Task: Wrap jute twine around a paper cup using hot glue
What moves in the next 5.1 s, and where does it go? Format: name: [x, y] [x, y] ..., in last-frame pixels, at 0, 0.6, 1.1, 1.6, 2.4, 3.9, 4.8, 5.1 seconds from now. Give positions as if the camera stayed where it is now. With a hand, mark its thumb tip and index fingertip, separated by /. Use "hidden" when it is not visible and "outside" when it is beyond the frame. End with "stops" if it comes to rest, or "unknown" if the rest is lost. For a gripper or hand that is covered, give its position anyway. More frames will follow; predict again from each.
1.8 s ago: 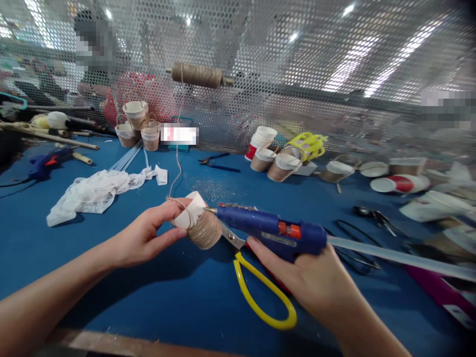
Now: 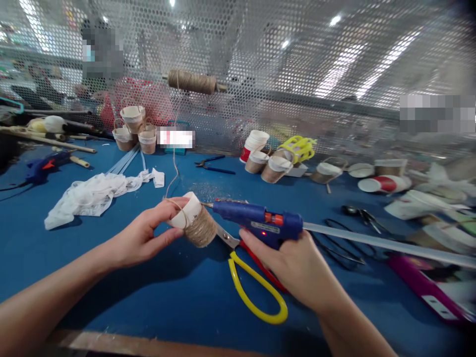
twine-wrapped paper cup: [195, 220] [194, 218] [192, 228] [197, 229] [199, 235] [193, 234] [190, 236] [188, 235]
blue hot glue gun: [260, 221] [237, 195] [234, 199] [230, 207] stops
jute twine strand: [176, 176] [170, 176] [166, 179] [192, 163] [192, 184] [187, 181] [181, 184] [174, 183]
left hand: [181, 230]/[188, 232] [182, 226]/[183, 229] [184, 234]/[189, 232] [182, 234]/[193, 227] [184, 242]/[195, 234] [192, 259]/[193, 236] [195, 253]/[195, 247] [196, 255]/[197, 245]
right hand: [242, 231]/[242, 242] [236, 198]/[243, 211] [184, 199]/[192, 210] [206, 196]/[211, 200] [215, 206]/[221, 211] [206, 211]/[207, 219] [196, 223]/[201, 229] [199, 220]/[201, 227]

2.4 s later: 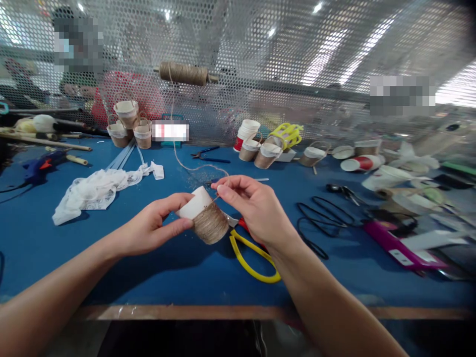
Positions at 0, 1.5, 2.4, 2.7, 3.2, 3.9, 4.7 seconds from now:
twine-wrapped paper cup: [205, 215] [199, 215] [196, 218] [194, 217] [194, 215] [203, 210] [195, 202]
blue hot glue gun: [217, 186] [217, 186] [217, 186] [217, 186] [217, 186] [229, 186] [242, 168]
jute twine strand: [195, 170] [190, 169] [183, 172] [177, 171] [179, 171] [172, 168] [170, 167]
left hand: [192, 222]/[201, 215] [200, 236]/[199, 218] [202, 231]/[201, 227] [203, 233]/[203, 226] [197, 222]/[198, 224] [193, 218]/[196, 219] [183, 210]/[189, 207]
right hand: [217, 188]/[223, 193] [209, 194]/[210, 201] [201, 205]/[205, 210] [203, 203]/[205, 209] [199, 208]/[204, 212] [232, 192]/[234, 188] [242, 178]/[245, 180]

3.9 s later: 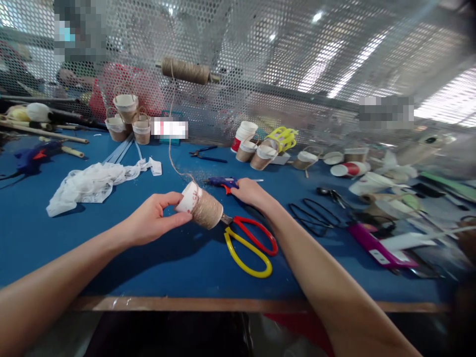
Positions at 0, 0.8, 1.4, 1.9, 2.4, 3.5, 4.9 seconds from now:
twine-wrapped paper cup: [201, 206] [193, 198] [191, 202] [193, 206] [190, 198] [186, 193] [191, 198]
blue hot glue gun: [225, 184] [240, 167] [249, 195] [238, 203] [241, 204] [237, 213] [247, 203]
left hand: [191, 214]/[193, 214] [181, 205]/[187, 203] [183, 206]/[187, 205] [186, 208]/[191, 208] [187, 201]/[187, 204] [183, 201]/[180, 207] [182, 206]/[186, 206]
right hand: [228, 190]/[230, 187] [239, 177]/[241, 179] [234, 211]/[232, 212] [222, 215]/[218, 214] [225, 214]/[225, 222] [229, 215]/[225, 223] [235, 210]/[232, 219]

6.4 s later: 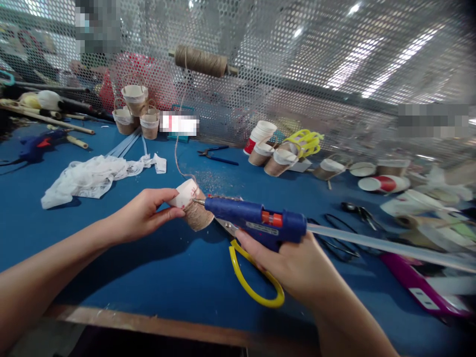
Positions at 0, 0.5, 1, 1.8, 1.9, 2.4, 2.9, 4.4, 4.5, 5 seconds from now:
twine-wrapped paper cup: [193, 205] [191, 201] [194, 205] [195, 205] [194, 205] [192, 202] [194, 204] [199, 220] [198, 219] [195, 220]
blue hot glue gun: [257, 220] [248, 225] [266, 208] [266, 210] [264, 213] [250, 225] hidden [234, 188] stops
jute twine strand: [176, 161] [175, 160] [179, 160] [180, 159] [178, 158] [178, 160] [178, 160] [188, 154] [191, 154] [203, 154]
left hand: [182, 210]/[181, 214] [182, 207]/[179, 212] [181, 211]/[178, 212] [181, 211]/[179, 213] [181, 210]/[179, 212] [182, 208]/[180, 209] [181, 209]/[178, 210] [184, 223]/[183, 223] [183, 221]/[182, 221] [186, 217]/[183, 217]
right hand: [242, 233]/[235, 242] [236, 230]/[231, 243] [246, 218]/[242, 223] [243, 221]/[256, 241] [242, 225]/[257, 247] [234, 235]/[236, 245] unknown

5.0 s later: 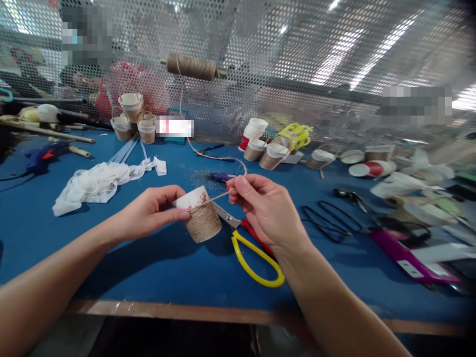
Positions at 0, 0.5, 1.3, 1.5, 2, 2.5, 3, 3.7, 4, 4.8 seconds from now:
twine-wrapped paper cup: [199, 214] [201, 216] [200, 216] [199, 214] [202, 219] [204, 215] [199, 219] [208, 212] [208, 214] [204, 217]
jute twine strand: [202, 155] [201, 158] [197, 158] [200, 157] [193, 159] [187, 161] [186, 163] stops
left hand: [190, 213]/[188, 213] [189, 218]/[187, 216] [187, 218]/[184, 217] [187, 216]/[184, 214] [188, 222]/[184, 220] [191, 222]/[191, 217] [202, 230]/[196, 225] [199, 225]/[200, 203] [198, 222]/[193, 213] [193, 224]/[196, 224]
right hand: [233, 178]/[232, 184] [226, 179]/[225, 185] [221, 182]/[220, 193] [226, 180]/[224, 192] [214, 188]/[216, 202] [213, 187]/[214, 202] [208, 196]/[211, 204] [215, 186]/[217, 199] [213, 186]/[215, 199] [213, 188]/[216, 204]

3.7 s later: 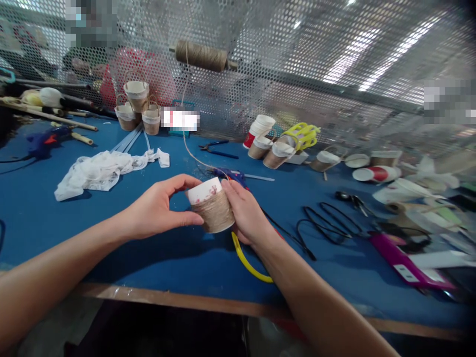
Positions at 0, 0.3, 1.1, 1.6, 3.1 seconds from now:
twine-wrapped paper cup: [211, 205] [211, 207] [207, 210] [207, 210] [200, 211]
left hand: [203, 218]/[204, 196] [202, 214]/[197, 206] [196, 217]/[198, 216] [195, 215]/[200, 215] [207, 222]/[205, 220]
right hand: [220, 180]/[220, 194] [218, 180]/[218, 193] [218, 182]/[220, 198] [216, 183]/[218, 197] [206, 196]/[209, 202]

